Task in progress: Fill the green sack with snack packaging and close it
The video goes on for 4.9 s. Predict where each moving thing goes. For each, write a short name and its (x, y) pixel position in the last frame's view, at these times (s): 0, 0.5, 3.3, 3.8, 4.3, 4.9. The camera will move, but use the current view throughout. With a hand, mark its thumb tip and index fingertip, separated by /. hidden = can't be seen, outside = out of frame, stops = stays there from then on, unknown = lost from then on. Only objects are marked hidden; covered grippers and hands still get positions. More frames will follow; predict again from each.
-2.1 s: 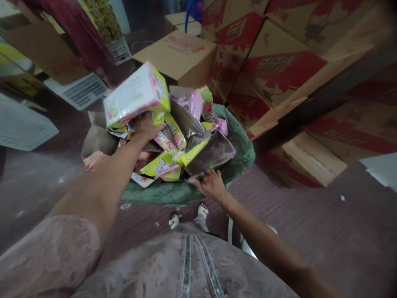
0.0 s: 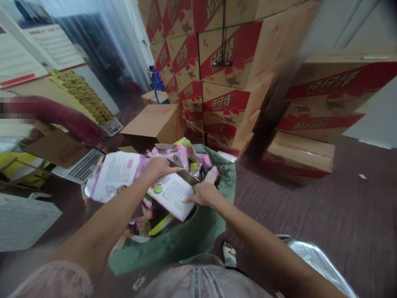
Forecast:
green woven sack: (174, 215) (174, 215) (179, 211) (177, 210) (188, 210) (200, 209)
white and lime guava snack carton: (172, 193) (180, 203) (128, 208) stops
left hand: (182, 169)/(166, 171) (182, 180)/(174, 187) (120, 220)/(118, 221) (95, 220)/(103, 217) unknown
right hand: (184, 200)/(196, 194) (190, 211)/(199, 210) (157, 192)/(154, 181) (171, 184)/(171, 172) (179, 196)/(176, 180) (185, 183)/(183, 171)

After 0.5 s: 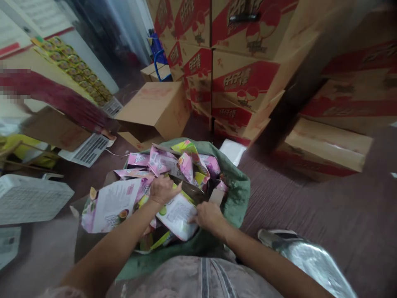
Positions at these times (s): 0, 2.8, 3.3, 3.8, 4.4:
green woven sack: (174, 215) (177, 216) (174, 219) (186, 218) (200, 216)
white and lime guava snack carton: (177, 213) (101, 243) stops
left hand: (181, 182)/(172, 188) (116, 218)/(115, 219) (86, 222)/(95, 218) unknown
right hand: (189, 218)/(199, 215) (150, 198)/(148, 183) (167, 192)/(167, 174) (176, 207)/(173, 185) (184, 191)/(182, 174)

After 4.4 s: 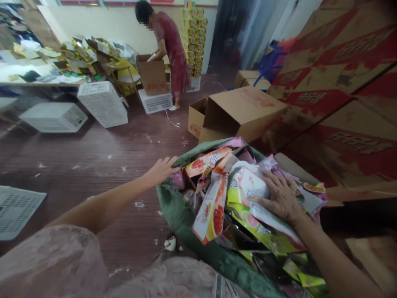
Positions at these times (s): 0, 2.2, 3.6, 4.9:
green woven sack: (239, 223) hidden (235, 211) (222, 215)
right hand: (253, 195)/(255, 181) (197, 216)/(199, 179) (205, 226)/(207, 191) (208, 203)/(209, 196)

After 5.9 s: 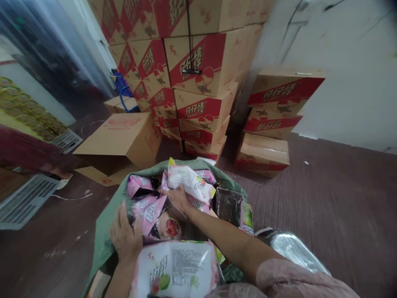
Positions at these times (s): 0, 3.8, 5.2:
pink and white passion fruit snack carton: (189, 182) (171, 204) (171, 204)
right hand: (164, 201)/(160, 192) (214, 236)/(209, 226) unknown

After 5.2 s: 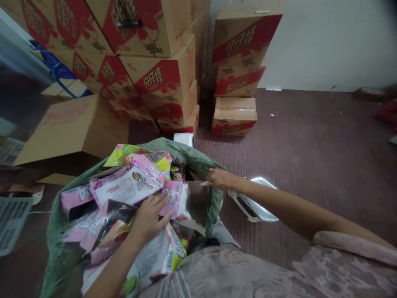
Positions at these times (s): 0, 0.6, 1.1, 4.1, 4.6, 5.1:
green woven sack: hidden (135, 232) (138, 228) (159, 197) stops
crumpled lime and silver snack carton: hidden hidden hidden hidden (150, 153) (134, 174)
left hand: (170, 211)/(170, 194) (165, 209)/(166, 195) (169, 198)/(169, 187) unknown

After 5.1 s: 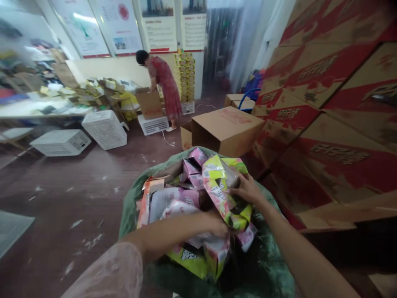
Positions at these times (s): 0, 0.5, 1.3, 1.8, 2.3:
green woven sack: (205, 232) (205, 232) (205, 232) (205, 232) (210, 214)
crumpled lime and silver snack carton: (225, 190) (205, 199) (194, 209) (200, 193) (200, 193)
left hand: (237, 233)/(237, 228) (166, 206)/(152, 185) (178, 206)/(174, 198) (192, 206)/(185, 190) (143, 194)/(138, 195)
right hand: (226, 189)/(231, 173) (215, 201)/(216, 182) (204, 210)/(210, 202) (202, 191)/(204, 176) (207, 191)/(207, 176)

